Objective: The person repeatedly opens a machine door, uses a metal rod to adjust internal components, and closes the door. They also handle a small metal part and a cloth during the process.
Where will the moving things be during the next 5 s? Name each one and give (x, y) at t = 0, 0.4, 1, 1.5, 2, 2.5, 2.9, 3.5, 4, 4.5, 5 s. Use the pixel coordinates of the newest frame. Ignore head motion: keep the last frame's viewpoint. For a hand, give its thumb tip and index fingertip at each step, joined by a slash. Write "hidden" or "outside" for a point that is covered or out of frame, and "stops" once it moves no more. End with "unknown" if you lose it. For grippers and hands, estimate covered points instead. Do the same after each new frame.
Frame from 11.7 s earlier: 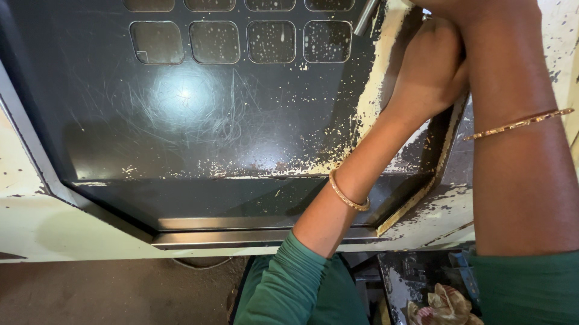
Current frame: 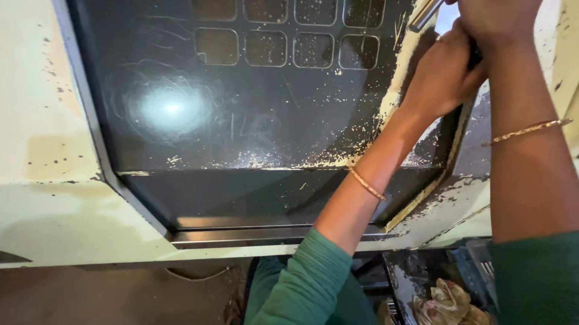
dark sliding machine door: (267, 113) (281, 120) (222, 120) (190, 104) (205, 84) (212, 84) (210, 85) (204, 89) (201, 88) (215, 86) (209, 86)
steel rod: hidden (564, 13) (369, 112) (293, 122) (280, 45) (281, 57) hidden hidden hidden (280, 41) (275, 38)
steel rod: hidden hidden hidden (264, 40) (264, 40) (264, 40) (279, 39) (295, 44) (309, 29) (309, 33) (304, 36)
left hand: (490, 59)/(473, 34) (478, 57)/(464, 23) (303, 45)/(283, 25) (187, 16)/(173, 17) (180, 11)/(156, 6) (189, 13)/(163, 7) (186, 13)/(165, 12) (187, 12)/(166, 12) (186, 8)/(168, 9) (195, 11)/(173, 9) (190, 14)/(171, 13)

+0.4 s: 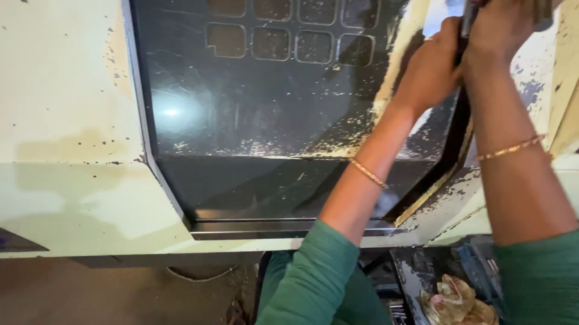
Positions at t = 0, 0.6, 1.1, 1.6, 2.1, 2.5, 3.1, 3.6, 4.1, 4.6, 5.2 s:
dark sliding machine door: (294, 113) (239, 113) (209, 98) (223, 81) (229, 81) (227, 82) (222, 86) (219, 85) (232, 83) (226, 83) (226, 85)
steel rod: (543, 14) (376, 103) (305, 116) (296, 42) (292, 57) hidden hidden hidden (293, 41) (289, 38) (286, 34)
steel rod: hidden hidden (277, 43) (277, 43) (277, 43) (290, 43) (304, 49) (319, 34) (319, 37) (315, 40) (294, 37)
left hand: (472, 54)/(460, 25) (324, 39)/(305, 22) (228, 10)/(215, 11) (223, 5)/(202, 1) (230, 7)/(208, 2) (228, 7)/(209, 6) (229, 7)/(210, 6) (229, 2)/(212, 3) (236, 5)/(217, 3) (231, 8)/(214, 7) (231, 7)/(213, 6)
right hand: outside (360, 95)/(350, 97) (295, 116)/(297, 118) (292, 52)/(292, 47) (279, 63)/(284, 44) (296, 47)/(298, 51) (302, 49)/(297, 51) (310, 45)/(302, 44) (312, 49)/(306, 49) (304, 48)/(299, 46) (290, 50)/(287, 51)

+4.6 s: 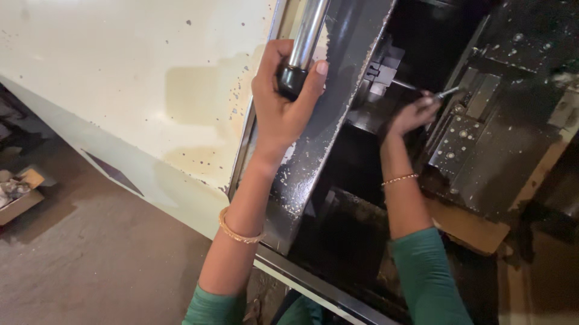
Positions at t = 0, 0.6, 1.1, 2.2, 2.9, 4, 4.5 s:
dark sliding machine door: (318, 113) (317, 114) (313, 112) (313, 110) (319, 112) (299, 123) (268, 113)
steel rod: (440, 96) (410, 88) (406, 88) (403, 88) (418, 87) (369, 294) outside
left hand: (322, 64)/(305, 59) (322, 64)/(304, 58) (320, 63)/(303, 54) (318, 61)/(301, 54) (322, 65)/(303, 56) (315, 48)/(305, 54) (332, 52)/(313, 43)
right hand: (427, 94)/(422, 90) (407, 94)/(403, 93) (403, 97)/(403, 89) (398, 100)/(398, 88) (404, 82)/(412, 80) (377, 289)/(369, 274) outside

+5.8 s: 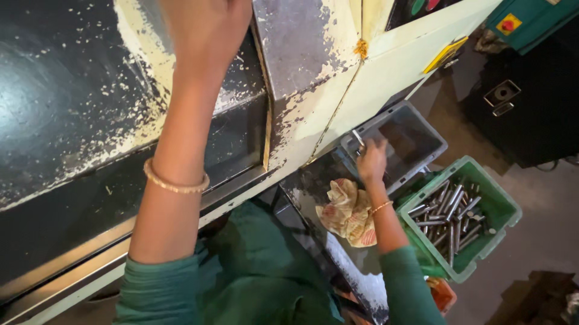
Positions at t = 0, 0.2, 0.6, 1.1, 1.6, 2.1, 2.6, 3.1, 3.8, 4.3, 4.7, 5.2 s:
dark sliding machine door: (119, 134) (147, 131) stops
steel rod: (359, 140) (358, 133) (366, 131) (369, 128) (403, 136) (315, 203) (279, 234) (277, 238) (273, 184) (273, 182) (274, 185) (288, 182)
small flat metal gauge: hidden hidden hidden (308, 174) (270, 225) (230, 267) (261, 237) (261, 238) (265, 181) (259, 181) (258, 184) (238, 187)
right hand: (369, 144)/(371, 137) (364, 141)/(364, 135) (370, 137)/(370, 131) (373, 136)/(373, 130) (398, 143)/(405, 140) (319, 206)/(315, 202) (280, 234)/(278, 230) (279, 232)/(275, 231) (281, 180)/(281, 174) (272, 183)/(277, 171) (275, 181)/(276, 176) (288, 174)/(283, 178)

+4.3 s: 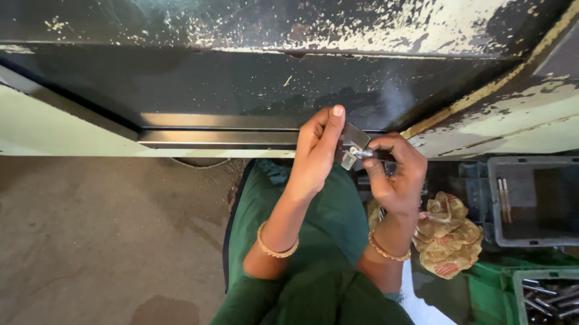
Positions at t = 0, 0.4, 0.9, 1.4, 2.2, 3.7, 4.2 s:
steel rod: (364, 153) (363, 157) (380, 162) (359, 164) (355, 164) (518, 189) (499, 195)
small flat metal gauge: (351, 145) (348, 148) (328, 140) (349, 152) (352, 157) (227, 217) (261, 218)
left hand: (337, 112)/(343, 135) (336, 111)/(341, 136) (315, 109)/(323, 130) (339, 117)/(341, 140) (347, 123)/(348, 146) (224, 194)/(228, 202) (256, 196)/(254, 201)
right hand: (363, 154)/(374, 146) (369, 153)/(370, 150) (387, 154)/(376, 156) (369, 156)/(366, 155) (364, 157)/(360, 154) (511, 190)/(513, 192) (493, 194)/(499, 191)

